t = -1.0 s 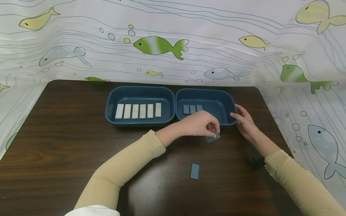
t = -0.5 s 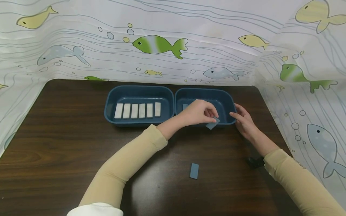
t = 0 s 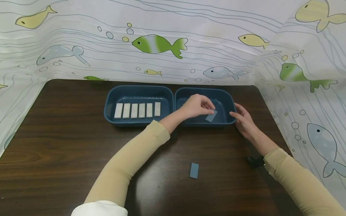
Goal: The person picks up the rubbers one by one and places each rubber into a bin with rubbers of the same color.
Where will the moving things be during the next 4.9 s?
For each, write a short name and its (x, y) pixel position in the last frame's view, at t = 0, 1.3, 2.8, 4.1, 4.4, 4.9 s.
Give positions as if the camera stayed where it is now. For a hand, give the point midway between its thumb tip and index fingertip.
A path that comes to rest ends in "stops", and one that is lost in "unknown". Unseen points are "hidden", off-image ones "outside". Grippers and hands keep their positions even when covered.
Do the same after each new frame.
blue rectangular rubber: (211, 116) (212, 106) (207, 109) stops
left hand: (212, 111) (210, 101) (206, 104) (204, 104) stops

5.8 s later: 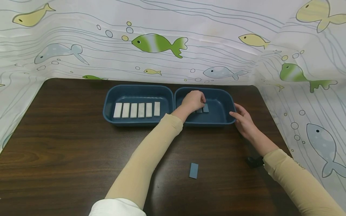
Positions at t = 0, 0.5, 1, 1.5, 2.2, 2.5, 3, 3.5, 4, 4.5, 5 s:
left hand: (202, 103) (206, 103) (210, 108) (209, 111) (207, 122) (204, 126) (201, 138) (197, 149) (196, 159) (195, 165) (194, 168)

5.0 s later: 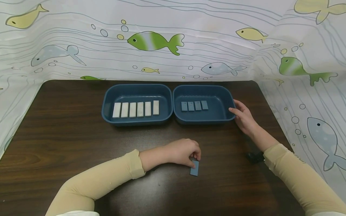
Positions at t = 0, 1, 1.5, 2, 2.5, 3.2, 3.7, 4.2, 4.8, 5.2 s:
blue rectangular rubber: (195, 169) (194, 169) (194, 169) (195, 165) (196, 154) (202, 140) (208, 130) (212, 116) (210, 109) (210, 106)
left hand: (194, 166) (194, 167) (194, 167) (196, 163) (196, 151) (202, 137) (208, 127) (211, 111) (209, 104) (208, 102)

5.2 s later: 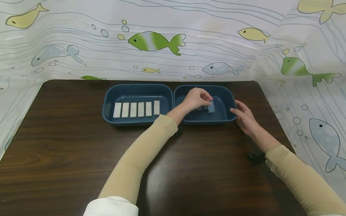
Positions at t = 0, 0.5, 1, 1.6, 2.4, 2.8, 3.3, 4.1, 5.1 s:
left hand: (209, 102) (211, 100) (214, 100) (213, 100) (212, 99) (212, 99) (210, 99) (212, 98) (216, 98)

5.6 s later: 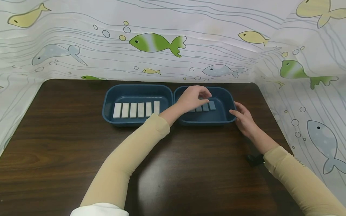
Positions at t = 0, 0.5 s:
left hand: (207, 99) (191, 100)

